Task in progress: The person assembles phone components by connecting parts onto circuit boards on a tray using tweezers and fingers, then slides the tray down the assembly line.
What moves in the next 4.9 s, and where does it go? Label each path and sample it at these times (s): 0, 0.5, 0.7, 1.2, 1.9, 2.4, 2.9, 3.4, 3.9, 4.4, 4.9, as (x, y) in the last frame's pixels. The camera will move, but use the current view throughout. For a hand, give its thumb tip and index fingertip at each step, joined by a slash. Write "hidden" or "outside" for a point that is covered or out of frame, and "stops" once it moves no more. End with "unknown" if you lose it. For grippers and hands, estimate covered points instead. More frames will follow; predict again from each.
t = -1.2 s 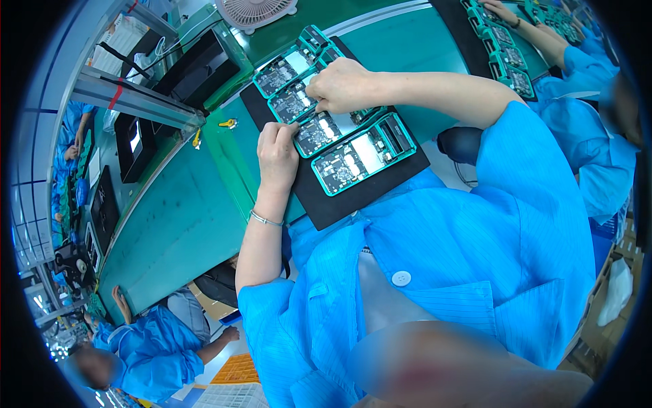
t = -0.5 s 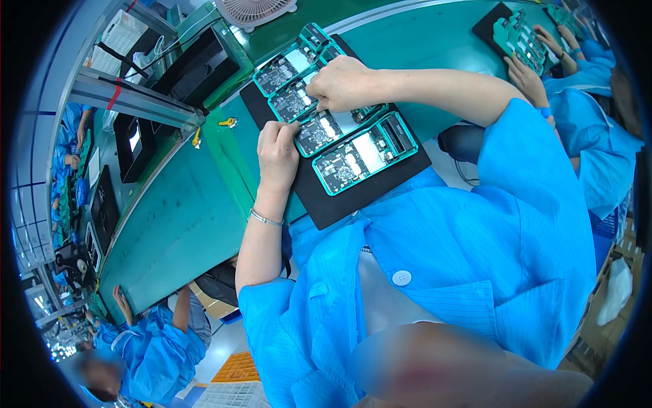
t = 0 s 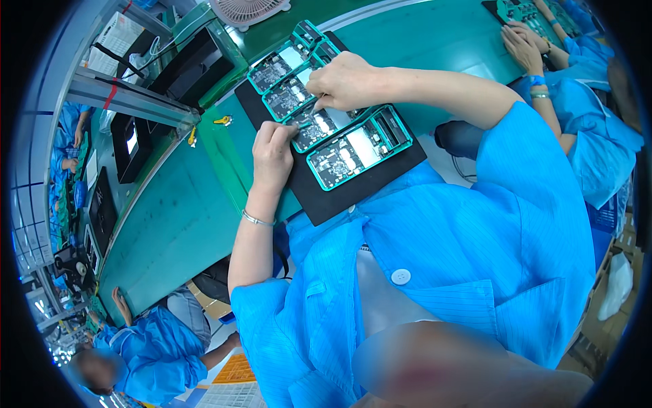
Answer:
black tray with green phone fixtures: (324, 123) (324, 123) (324, 123) (324, 123) (324, 123) (324, 123) (335, 119) (375, 100) (482, 60) (441, 35) (441, 35)
dark tweezers: (306, 108) (328, 141) (330, 142) (330, 144) (331, 145) (331, 147) (377, 124) (435, 99) (319, 120) (253, 139) (229, 166)
left hand: (292, 134)/(294, 131) (307, 159)/(312, 153) (307, 164)/(314, 156) (307, 166)/(315, 156) (311, 166)/(318, 157) (309, 171)/(313, 164) (303, 179)/(281, 127) (313, 164)/(301, 107) (389, 61)/(387, 39) (385, 88)/(386, 71) (399, 95)/(406, 83)
right hand: (322, 107)/(327, 93) (345, 135)/(349, 121) (346, 139)/(348, 124) (345, 139)/(348, 125) (347, 142)/(347, 128) (347, 142)/(348, 129) (364, 112)/(378, 97) (430, 110)/(446, 107) (287, 84)/(302, 75) (257, 139)/(264, 123) (234, 167)/(235, 154)

